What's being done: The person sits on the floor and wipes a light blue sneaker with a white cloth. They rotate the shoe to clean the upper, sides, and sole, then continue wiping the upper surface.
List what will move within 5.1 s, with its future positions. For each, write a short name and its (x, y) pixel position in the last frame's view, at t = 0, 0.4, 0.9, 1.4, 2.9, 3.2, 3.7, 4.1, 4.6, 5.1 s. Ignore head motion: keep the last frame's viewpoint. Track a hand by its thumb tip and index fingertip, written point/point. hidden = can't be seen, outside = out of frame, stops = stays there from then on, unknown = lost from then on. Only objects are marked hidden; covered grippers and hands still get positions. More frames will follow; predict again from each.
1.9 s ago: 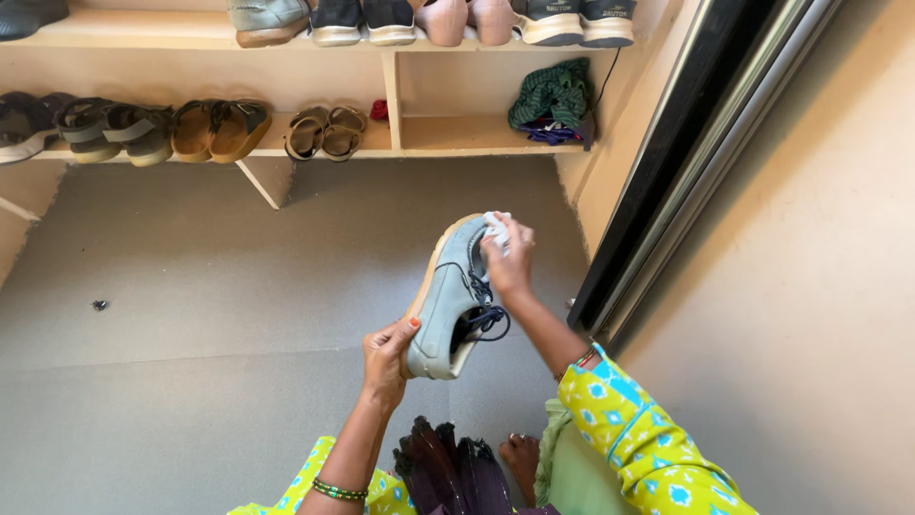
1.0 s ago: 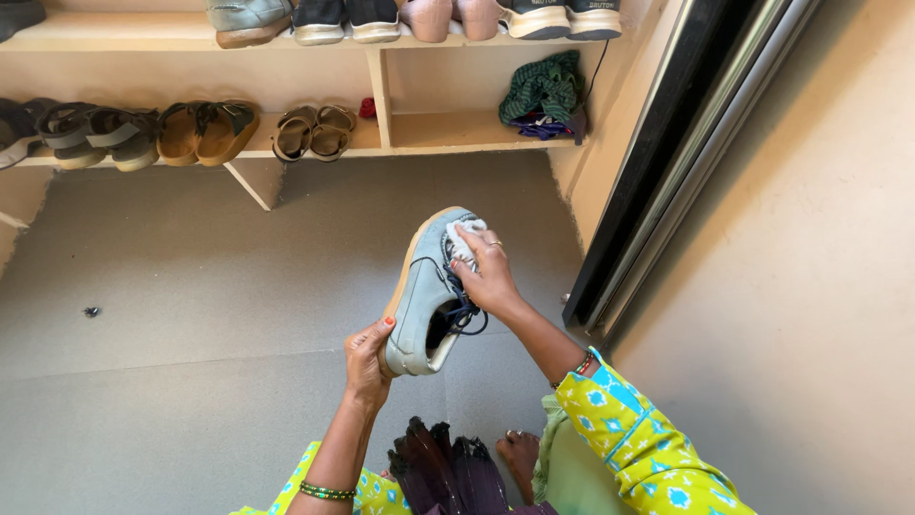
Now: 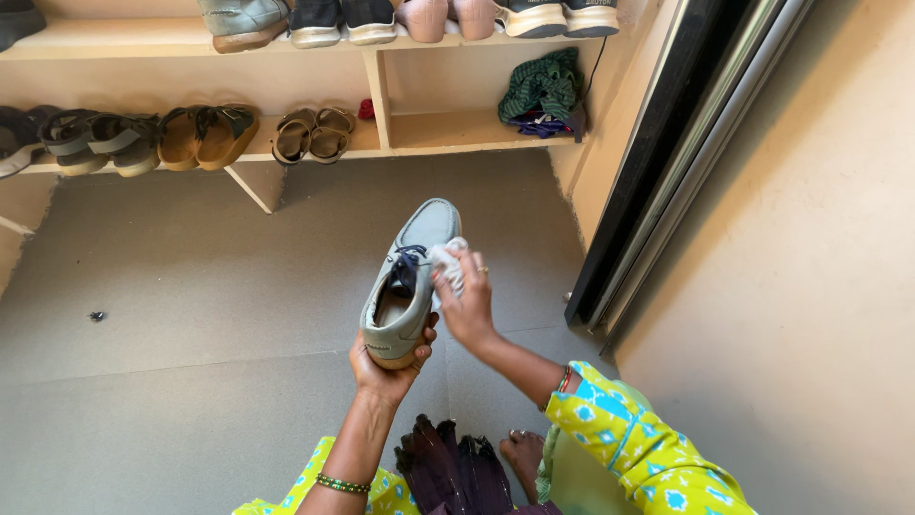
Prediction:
light blue sneaker: (409, 280) (402, 277) (388, 284) (405, 284) (444, 303) (422, 290) (437, 306) (411, 290) (403, 293) (411, 295)
white cloth: (448, 266) (461, 240) (396, 300) (429, 273) (460, 234) (424, 303) (457, 235) (459, 268) (423, 264) (490, 232)
left hand: (371, 318)/(406, 301) (370, 314)/(411, 293) (364, 323)/(385, 298) (376, 314)/(408, 294) (429, 319)/(416, 297) (407, 310)/(396, 291) (419, 318)/(408, 297) (399, 307)/(373, 284) (409, 318)/(381, 279) (408, 333)/(308, 305)
right hand: (435, 275)/(439, 259) (457, 249)/(457, 231) (409, 333)/(390, 318) (435, 272)/(424, 248) (456, 245)/(455, 231) (437, 318)/(418, 305) (460, 251)/(454, 235) (457, 270)/(447, 253) (421, 285)/(417, 266) (484, 233)/(482, 220)

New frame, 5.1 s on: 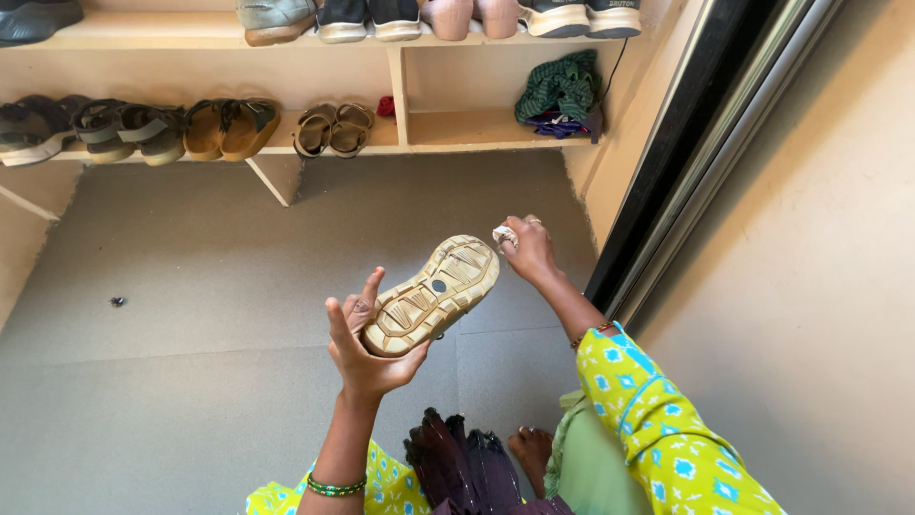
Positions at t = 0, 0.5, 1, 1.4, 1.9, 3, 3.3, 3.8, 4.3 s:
light blue sneaker: (432, 295) (422, 310) (392, 261) (447, 272) (464, 281) (432, 275) (454, 294) (419, 273) (445, 305)
white cloth: (505, 237) (425, 272) (508, 221) (493, 221) (494, 217) (434, 295) (492, 220) (427, 313) (478, 234)
left hand: (426, 332)/(334, 299) (439, 331)/(363, 294) (361, 289)/(335, 297) (427, 309)/(431, 295) (450, 324)/(438, 289) (416, 312)/(404, 288) (429, 328)/(420, 290) (390, 291)/(396, 290) (428, 319)/(420, 293)
right hand: (499, 238)/(497, 225) (438, 294)/(426, 279) (516, 219)/(516, 195) (507, 216)/(500, 188) (478, 227)/(487, 211) (436, 323)/(428, 304) (488, 223)/(482, 204) (419, 344)/(412, 331) (473, 238)/(465, 228)

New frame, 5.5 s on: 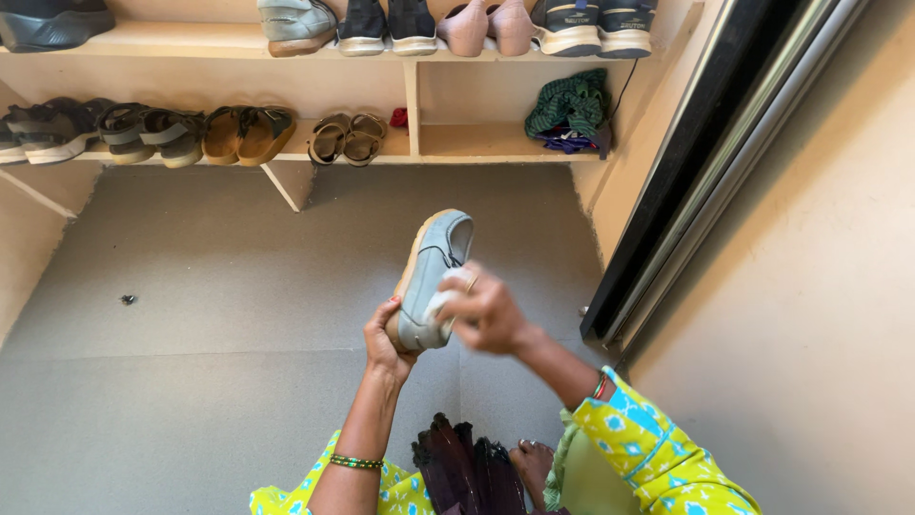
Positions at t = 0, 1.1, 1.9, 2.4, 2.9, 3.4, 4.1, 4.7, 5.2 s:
light blue sneaker: (430, 280) (435, 268) (451, 291) (437, 277) (407, 277) (413, 288) (416, 267) (416, 281) (442, 284)
white cloth: (449, 295) (489, 239) (494, 259) (484, 228) (429, 296) (447, 289) (425, 289) (482, 281) (450, 280)
left hand: (396, 300)/(412, 299) (386, 310)/(419, 294) (393, 321)/(424, 317) (397, 314)/(447, 313) (375, 313)/(410, 299) (384, 312)/(423, 300) (402, 300)/(422, 302) (396, 293)/(416, 299) (432, 307)/(427, 295)
right hand: (459, 316)/(450, 321) (490, 248)/(485, 240) (511, 267)/(485, 262) (487, 243)/(476, 221) (442, 313)/(425, 299) (445, 299)/(432, 284) (425, 321)/(417, 300) (487, 290)/(480, 286) (445, 290)/(439, 264)

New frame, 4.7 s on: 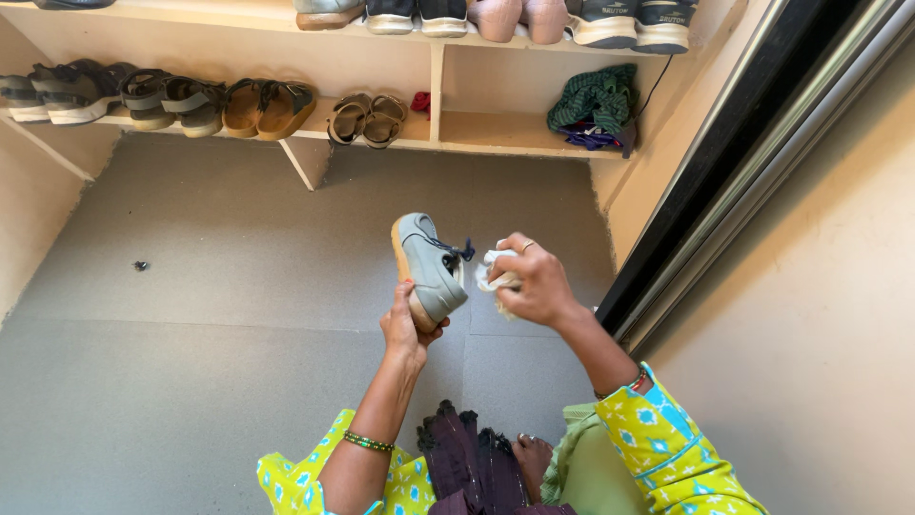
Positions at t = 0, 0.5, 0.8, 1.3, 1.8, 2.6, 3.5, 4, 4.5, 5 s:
light blue sneaker: (429, 270) (455, 276) (453, 277) (472, 294) (467, 292) (453, 271) (472, 284) (486, 286) (512, 285) (550, 299)
white cloth: (497, 276) (465, 273) (460, 273) (512, 223) (485, 247) (486, 257) (524, 256) (515, 242) (558, 253) (608, 234)
left hand: (408, 281)/(428, 289) (444, 298)/(438, 286) (438, 303)/(437, 289) (450, 328)/(446, 301) (443, 318)/(445, 300) (428, 312)/(430, 291) (424, 309)/(446, 316) (447, 310)/(465, 317) (465, 301)/(481, 313) (522, 309)/(526, 306)
right hand: (502, 286)/(495, 281) (459, 282)/(454, 255) (451, 297)/(446, 276) (499, 232)/(506, 211) (478, 272)/(469, 248) (488, 272)/(474, 264) (540, 256)/(522, 240) (517, 261)/(509, 234) (560, 266)/(547, 246) (609, 251)/(611, 216)

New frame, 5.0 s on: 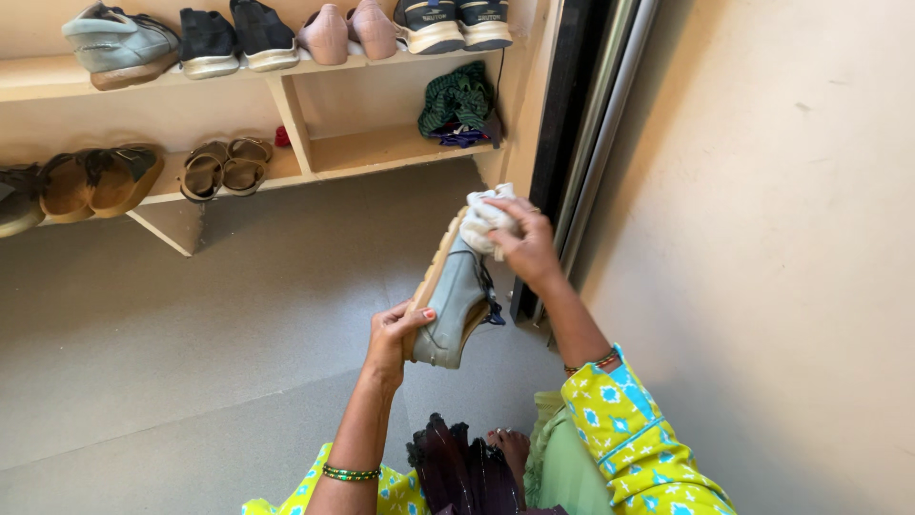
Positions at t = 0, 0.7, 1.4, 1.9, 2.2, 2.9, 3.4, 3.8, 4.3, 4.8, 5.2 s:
light blue sneaker: (453, 293) (459, 271) (478, 290) (453, 282) (448, 277) (446, 261) (412, 281) (450, 274) (425, 266) (421, 257) (441, 254)
white cloth: (488, 219) (500, 264) (540, 232) (509, 241) (509, 211) (487, 251) (449, 300) (491, 251) (478, 264) (469, 257) (474, 266)
left hand: (427, 310)/(434, 306) (423, 300)/(434, 301) (433, 324)/(454, 324) (403, 318)/(424, 316) (399, 316)/(453, 307) (413, 291)/(460, 280) (390, 302)/(417, 278) (417, 293)/(460, 287) (402, 280)/(434, 268) (417, 270)/(433, 265) (443, 275)/(431, 268)
right hand: (493, 234)/(486, 202) (505, 280)/(493, 271) (525, 259)/(525, 221) (525, 251)/(505, 240) (518, 232)/(510, 200) (483, 272)/(475, 238) (473, 307)/(446, 291) (492, 258)/(481, 234) (469, 281)/(464, 257) (462, 296)/(445, 275) (476, 281)/(460, 263)

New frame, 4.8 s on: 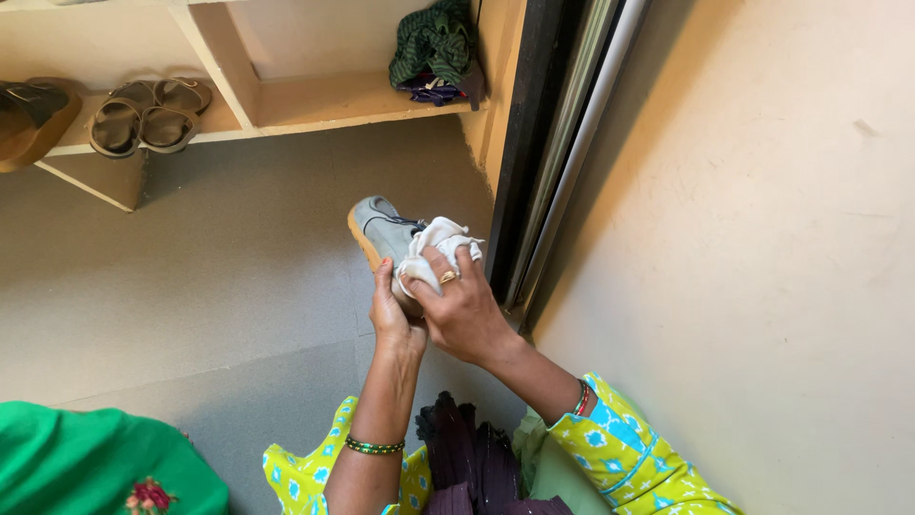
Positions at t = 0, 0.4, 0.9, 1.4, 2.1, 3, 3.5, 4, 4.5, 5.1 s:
light blue sneaker: (387, 243) (410, 240) (435, 271) (413, 248) (427, 274) (407, 297) (392, 294) (401, 292) (388, 284) (397, 283)
white cloth: (436, 252) (443, 260) (490, 207) (436, 242) (485, 209) (497, 207) (435, 249) (475, 216) (466, 235) (470, 223)
left hand: (381, 259)/(403, 250) (411, 267)/(400, 255) (425, 305)/(403, 267) (407, 277)/(380, 256) (410, 312)/(393, 268) (357, 339)/(377, 334) (338, 334)/(375, 337) (343, 331)/(382, 334) (327, 326)/(368, 324) (342, 324)/(405, 330)
right hand: (427, 297)/(406, 274) (447, 278)/(427, 258) (479, 212)/(487, 183) (419, 271)/(417, 242) (474, 221)/(475, 198) (484, 218)/(485, 190) (431, 275)/(415, 243) (466, 235)/(465, 201) (483, 257)/(459, 243) (458, 236)/(457, 216)

